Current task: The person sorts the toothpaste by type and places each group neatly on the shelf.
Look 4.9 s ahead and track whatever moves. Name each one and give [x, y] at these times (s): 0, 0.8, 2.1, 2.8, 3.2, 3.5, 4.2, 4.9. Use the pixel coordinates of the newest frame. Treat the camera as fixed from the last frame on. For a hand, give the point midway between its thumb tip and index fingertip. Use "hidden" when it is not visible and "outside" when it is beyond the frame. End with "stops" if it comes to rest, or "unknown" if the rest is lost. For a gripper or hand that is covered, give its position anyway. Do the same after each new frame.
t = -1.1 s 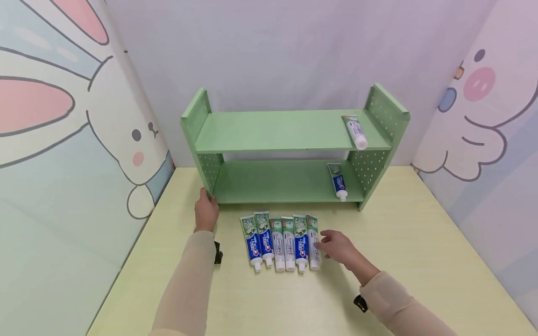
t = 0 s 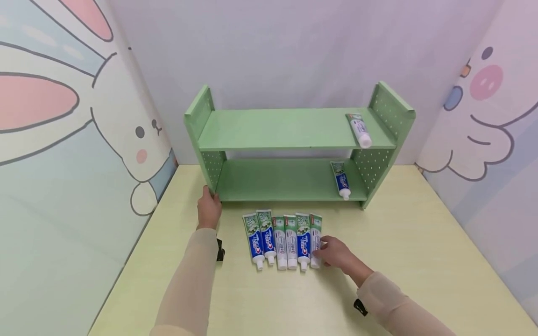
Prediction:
white and green toothpaste tube: [316, 241] [315, 241] [317, 242] [319, 240] [319, 236] [319, 232] [321, 224] [323, 216]
right hand: [319, 251] [318, 251] [320, 253] [323, 251] [324, 247] [324, 244] [326, 237] [328, 229]

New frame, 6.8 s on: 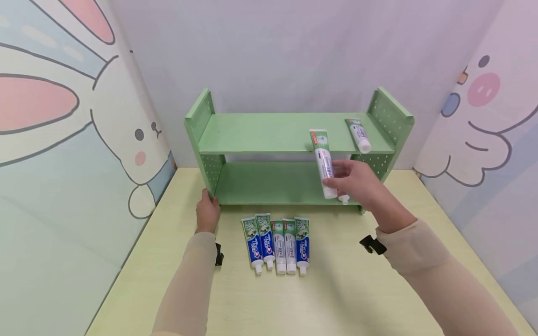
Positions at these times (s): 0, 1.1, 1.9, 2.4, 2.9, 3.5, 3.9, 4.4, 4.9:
white and green toothpaste tube: [324, 163] [323, 138] stops
right hand: [329, 173] [327, 144] [326, 141] [324, 141] [325, 137] [329, 136] [331, 141] [332, 160] [328, 179]

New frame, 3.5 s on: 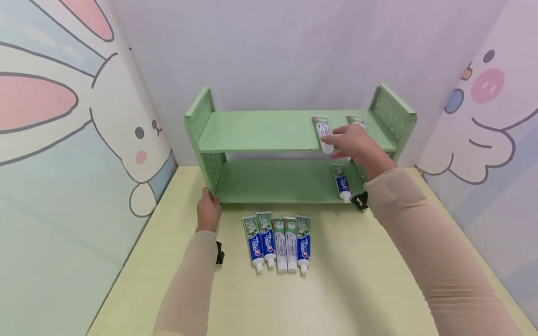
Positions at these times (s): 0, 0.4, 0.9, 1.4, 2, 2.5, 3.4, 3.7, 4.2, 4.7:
right hand: [330, 134] [332, 139] [333, 158] [329, 178] [323, 198] [318, 210] [312, 235] [311, 241] [310, 249] [307, 251]

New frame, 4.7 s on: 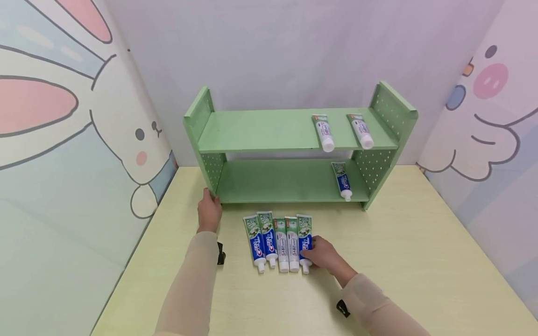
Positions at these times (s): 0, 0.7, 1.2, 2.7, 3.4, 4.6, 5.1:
blue and green Crest toothpaste tube: [305, 244] [305, 243] [307, 242] [312, 208] [315, 195] [317, 185] [317, 185]
right hand: [308, 251] [309, 250] [311, 248] [317, 214] [320, 198] [323, 188] [322, 186]

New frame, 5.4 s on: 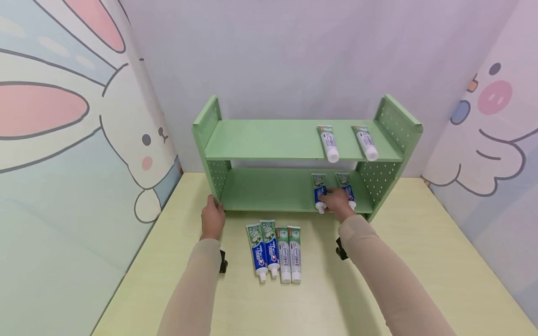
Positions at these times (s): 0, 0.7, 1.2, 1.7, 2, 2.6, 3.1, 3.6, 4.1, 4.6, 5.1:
right hand: [326, 195] [326, 193] [325, 194] [325, 198] [326, 201] [326, 211] [322, 221] [316, 232] [310, 243] [303, 253] [299, 260]

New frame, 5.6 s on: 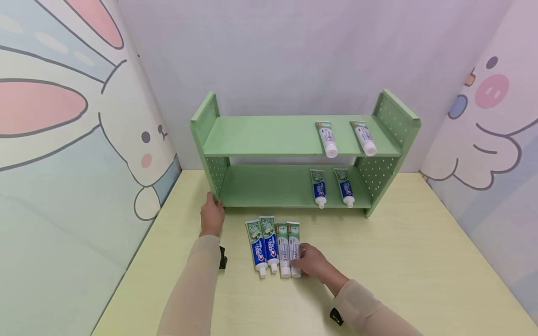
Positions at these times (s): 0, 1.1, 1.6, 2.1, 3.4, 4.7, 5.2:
white and green toothpaste tube: [294, 249] [294, 250] [295, 249] [295, 248] [299, 237] [299, 223] [299, 218]
right hand: [296, 258] [295, 260] [297, 259] [298, 258] [302, 247] [302, 233] [302, 228]

